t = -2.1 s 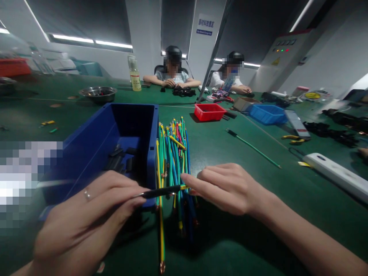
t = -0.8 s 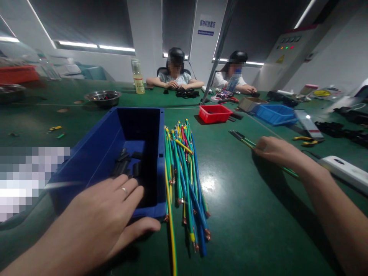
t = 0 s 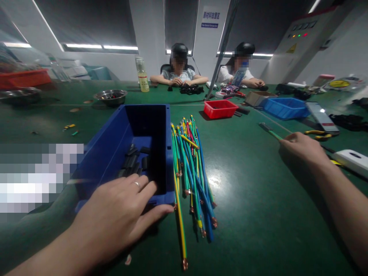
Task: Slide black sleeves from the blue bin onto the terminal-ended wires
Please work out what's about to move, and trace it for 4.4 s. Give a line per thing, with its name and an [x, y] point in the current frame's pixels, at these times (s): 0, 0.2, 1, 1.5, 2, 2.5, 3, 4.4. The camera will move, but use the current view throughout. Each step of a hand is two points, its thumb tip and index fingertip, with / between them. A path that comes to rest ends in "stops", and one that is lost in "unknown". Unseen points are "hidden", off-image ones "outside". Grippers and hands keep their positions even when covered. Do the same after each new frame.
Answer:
black sleeve: [256, 127] [258, 127] [270, 128] stops
long blue wire: [206, 192] [206, 192] [206, 192] [213, 172] [248, 152] [259, 132] [232, 156] [216, 176]
black sleeve: hidden hidden [162, 191] [162, 189] [160, 196] [162, 193] hidden [156, 186]
left hand: [168, 206]/[152, 201] [168, 204]/[153, 200] [153, 197]/[167, 190] [153, 197]/[163, 198] [158, 197]/[161, 203] [158, 195]/[160, 189] unknown

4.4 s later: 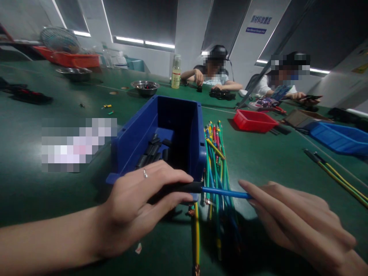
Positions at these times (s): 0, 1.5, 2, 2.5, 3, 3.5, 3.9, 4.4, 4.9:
long blue wire: [262, 199] [258, 202] [280, 185] [306, 165] [268, 200] [271, 199] [268, 197] [262, 186] [259, 185]
black sleeve: [187, 187] [210, 195] [207, 198] [328, 101] [236, 139] [246, 137] [240, 141] [236, 138] [234, 138]
left hand: [184, 198]/[189, 184] [194, 206]/[194, 180] [195, 214]/[194, 185] [190, 207]/[174, 193] [186, 197]/[185, 187] [185, 200]/[193, 195] [185, 200]/[192, 194] [188, 207]/[190, 199] [188, 206]/[189, 198]

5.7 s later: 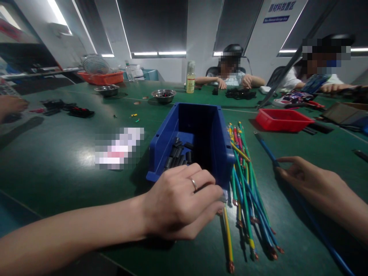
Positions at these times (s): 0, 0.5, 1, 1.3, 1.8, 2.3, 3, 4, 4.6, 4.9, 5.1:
long blue wire: [294, 189] [347, 194] outside outside outside [363, 183] stops
black sleeve: [260, 140] [280, 142] [300, 144] [334, 150] [367, 159] [360, 157] stops
short yellow-green wire: [240, 153] [240, 153] [240, 153] [240, 153] [240, 153] [240, 153] [247, 157] [267, 209] [259, 214] [258, 214] [265, 213]
black sleeve: [219, 199] [217, 193] [216, 195] [213, 193] [214, 193] [216, 193] [217, 195] [220, 197] [224, 202] [223, 201] [230, 201]
left hand: [221, 203]/[220, 195] [217, 198]/[222, 193] [217, 199]/[226, 193] [213, 199]/[220, 190] [213, 199]/[222, 193] [215, 199]/[224, 191] [213, 198]/[224, 192] [223, 200]/[223, 190] [224, 207]/[228, 194] [229, 219]/[229, 182] [223, 210]/[222, 178]

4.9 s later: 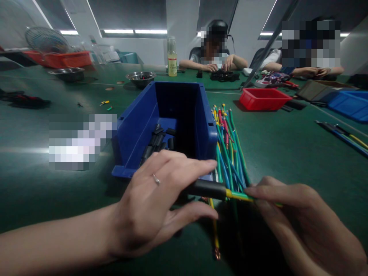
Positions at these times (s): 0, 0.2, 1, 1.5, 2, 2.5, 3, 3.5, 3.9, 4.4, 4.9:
short yellow-green wire: [244, 197] [251, 195] [252, 200] [249, 200] [250, 199] [249, 201] [250, 199] [251, 200] [249, 188] [251, 187] [246, 182]
black sleeve: [206, 189] [214, 186] [226, 194] [227, 196] [229, 196] [229, 197] [231, 195] [233, 197] [230, 185] [228, 184] [222, 180]
left hand: [212, 209]/[211, 166] [205, 201]/[203, 162] [208, 201]/[211, 181] [207, 205]/[211, 186] [210, 206]/[211, 184] [209, 205]/[213, 185] [212, 207]/[205, 179] [197, 192]/[202, 197] [196, 183]/[201, 183] [194, 184]/[201, 181] [187, 180]/[198, 183]
right hand: [259, 206]/[247, 198] [269, 202]/[257, 193] [264, 202]/[255, 198] [259, 199]/[262, 217] [257, 200]/[259, 214] [257, 201]/[264, 203] [260, 196]/[264, 205] [259, 195]/[262, 188] [259, 185]/[261, 179] [256, 186]/[257, 177] [243, 179]/[236, 188]

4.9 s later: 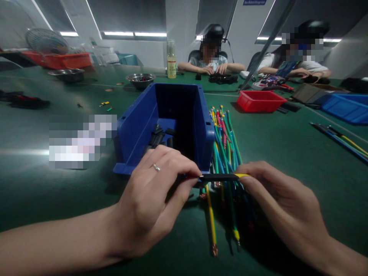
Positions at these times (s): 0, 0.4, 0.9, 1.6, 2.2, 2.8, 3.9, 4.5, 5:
short yellow-green wire: [240, 176] [242, 174] [243, 175] [240, 185] [267, 136] [264, 144] [328, 140] [326, 133] [337, 138]
black sleeve: [219, 177] [221, 174] [221, 175] [220, 180] [254, 131] [253, 134] [318, 131] [319, 128] [327, 131]
left hand: [186, 177]/[196, 179] [190, 176]/[197, 170] [194, 180]/[198, 176] [187, 178]/[201, 184] [194, 184]/[200, 167] [202, 181]/[181, 172] [199, 182]/[178, 179] stops
right hand: [239, 176]/[233, 185] [251, 174]/[244, 181] [247, 174]/[241, 179] [239, 186]/[234, 188] [262, 138]/[265, 142] [262, 146]/[268, 150] [324, 138]/[332, 146] [313, 133]/[315, 136] [240, 154]/[238, 156]

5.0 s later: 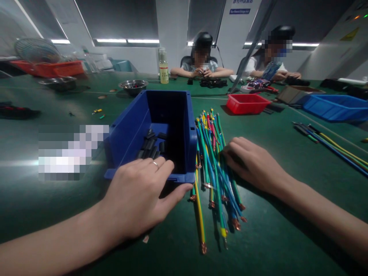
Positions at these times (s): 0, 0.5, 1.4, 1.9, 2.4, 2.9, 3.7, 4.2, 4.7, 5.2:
green wire with yellow stripe: [229, 165] [232, 166] [247, 165] [265, 155] [284, 154] [303, 155] [280, 164] [266, 171] [256, 177] [254, 180]
black sleeve: hidden hidden hidden hidden [183, 177] [186, 179] [173, 170] [176, 175] [181, 181] [183, 186]
left hand: [188, 182]/[169, 180] [188, 182]/[168, 181] [187, 184]/[168, 180] [186, 183]/[176, 171] [176, 181]/[191, 177] [179, 185]/[192, 177] [175, 176]/[178, 167] [180, 181]/[182, 174] [186, 184]/[189, 179] [189, 189]/[192, 183]
right hand: [227, 155]/[226, 157] [229, 158]/[231, 160] [236, 150]/[230, 139] [251, 147]/[242, 137] [252, 144]/[248, 138] [262, 134]/[258, 129] [253, 162]/[249, 158] [245, 169]/[236, 164] [236, 176]/[229, 172] [235, 180]/[227, 176]

